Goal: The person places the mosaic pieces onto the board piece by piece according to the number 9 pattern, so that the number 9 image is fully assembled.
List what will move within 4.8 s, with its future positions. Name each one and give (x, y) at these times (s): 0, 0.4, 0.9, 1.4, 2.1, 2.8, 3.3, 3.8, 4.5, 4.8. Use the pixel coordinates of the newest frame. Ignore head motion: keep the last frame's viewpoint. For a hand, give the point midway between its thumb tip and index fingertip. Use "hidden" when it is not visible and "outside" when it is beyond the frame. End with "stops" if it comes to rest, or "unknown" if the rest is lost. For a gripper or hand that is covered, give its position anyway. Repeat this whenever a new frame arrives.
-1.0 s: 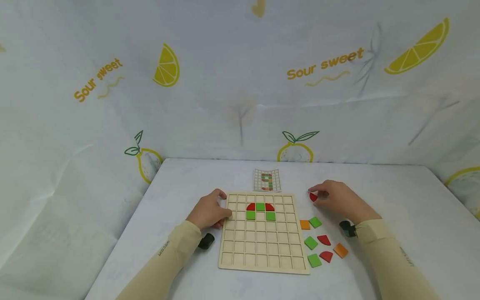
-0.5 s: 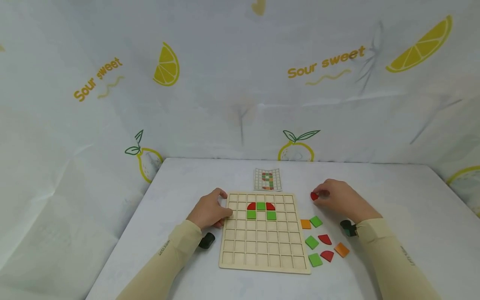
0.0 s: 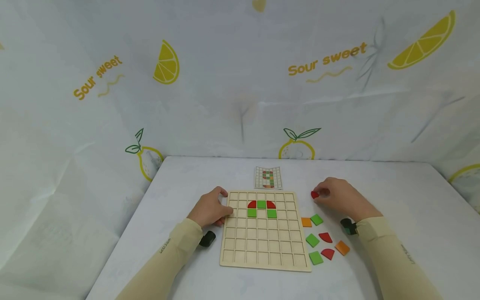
red quarter-circle tile: (315, 194) (315, 194) (313, 195) (292, 200) (255, 218) (252, 222) stops
right hand: (322, 199) (324, 198) (322, 199) (299, 205) (263, 223) (260, 227) (260, 227) (268, 220) (324, 221) (323, 223)

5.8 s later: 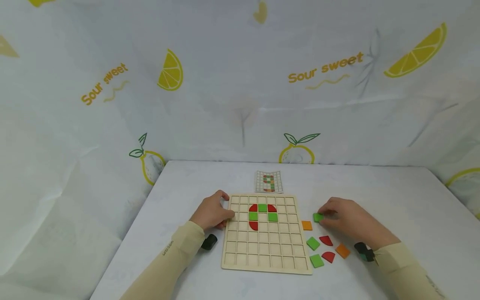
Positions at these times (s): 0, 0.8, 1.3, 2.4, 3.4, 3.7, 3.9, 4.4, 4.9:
green square tile: (318, 217) (285, 212) (269, 221) (263, 225) stops
right hand: (325, 222) (291, 217) (275, 225) (271, 228) (274, 225) (301, 217) (313, 223) (314, 229) (317, 227)

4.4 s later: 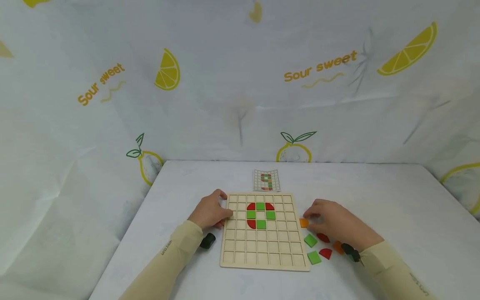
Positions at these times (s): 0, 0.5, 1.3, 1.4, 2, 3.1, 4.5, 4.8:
orange square tile: (304, 223) (306, 219) (297, 217) (290, 217) (274, 219) (271, 224) stops
right hand: (312, 227) (314, 224) (304, 222) (297, 222) (282, 224) (280, 227) (313, 235) (318, 242)

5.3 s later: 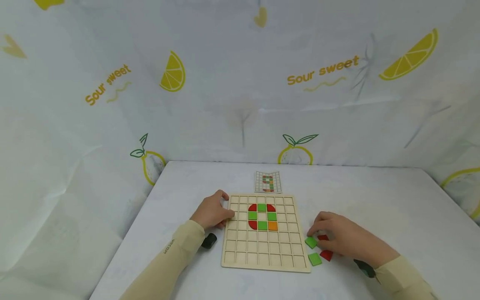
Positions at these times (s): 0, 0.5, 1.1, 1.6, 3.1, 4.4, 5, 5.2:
green square tile: (311, 242) (310, 235) (287, 226) (276, 229) (273, 236) stops
green square tile: (315, 259) (315, 259) (315, 259) (315, 259) (315, 259) (315, 258) (316, 254) (315, 242)
right hand: (319, 245) (318, 239) (295, 229) (284, 233) (281, 239) (325, 264) (325, 258) (323, 249)

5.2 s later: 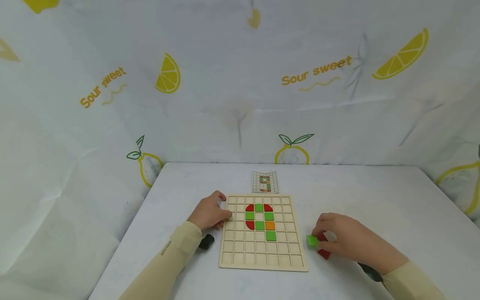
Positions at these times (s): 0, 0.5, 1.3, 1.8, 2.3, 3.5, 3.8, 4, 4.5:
green square tile: (312, 241) (285, 236) (272, 244) stops
right hand: (320, 248) (292, 240) (280, 249) (281, 249) (281, 250) (307, 237) (327, 241) (331, 243) (325, 244)

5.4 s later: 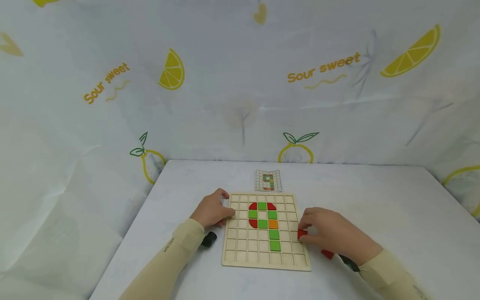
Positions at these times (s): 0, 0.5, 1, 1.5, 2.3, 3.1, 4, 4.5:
red quarter-circle tile: (302, 234) (283, 242) (276, 254) stops
orange square tile: (341, 247) (341, 247) (341, 247) (341, 247) (341, 247) (341, 247) (340, 245) (318, 234)
right hand: (305, 241) (287, 249) (283, 260) (282, 261) (288, 259) (349, 254) (350, 252) (326, 243)

